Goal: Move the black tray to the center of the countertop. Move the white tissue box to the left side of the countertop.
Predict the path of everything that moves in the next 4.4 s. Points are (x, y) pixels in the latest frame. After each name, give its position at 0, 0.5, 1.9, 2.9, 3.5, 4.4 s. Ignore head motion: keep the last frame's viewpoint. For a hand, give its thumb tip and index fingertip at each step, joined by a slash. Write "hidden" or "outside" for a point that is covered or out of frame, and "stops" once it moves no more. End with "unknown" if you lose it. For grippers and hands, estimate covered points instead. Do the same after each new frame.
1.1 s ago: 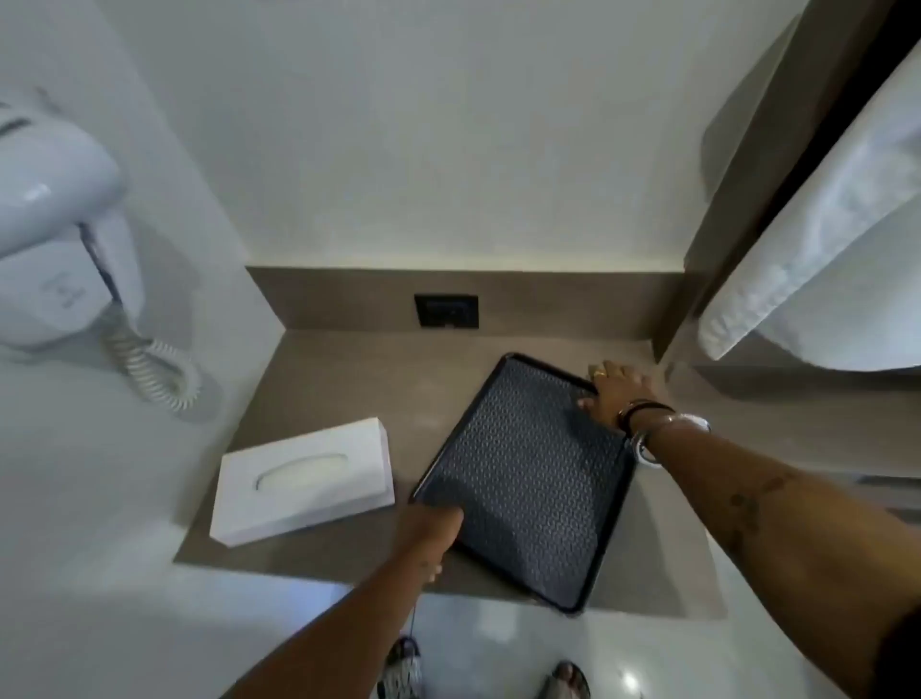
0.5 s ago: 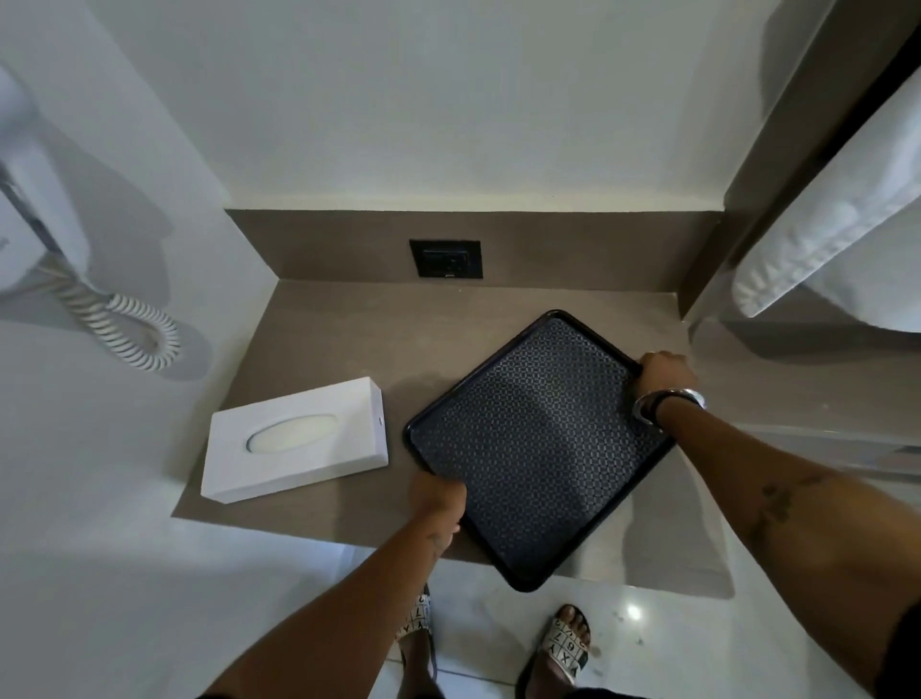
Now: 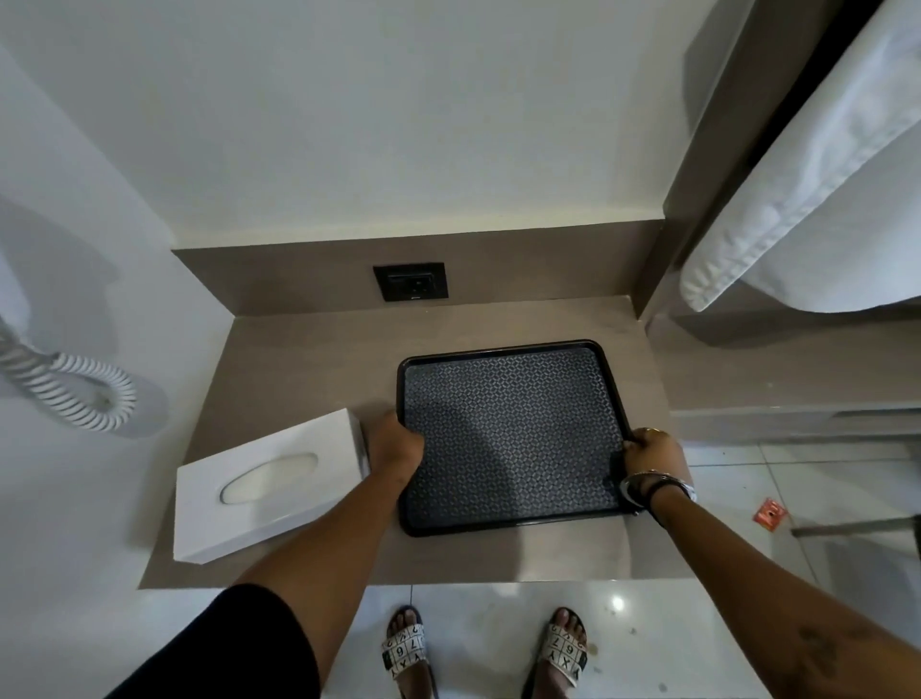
black textured tray: (512, 435) (510, 431) (508, 366) stops
white tissue box: (271, 483) (271, 483) (271, 483) (274, 479) (244, 390) (236, 384)
left hand: (410, 431)/(415, 440) (454, 449)/(421, 420) (500, 487)/(471, 434) (283, 542)/(280, 424) (285, 402)/(213, 357) (292, 442)/(255, 389)
right hand: (631, 447)/(625, 444) (600, 454)/(633, 431) (514, 457)/(535, 416) (373, 536)/(392, 479) stops

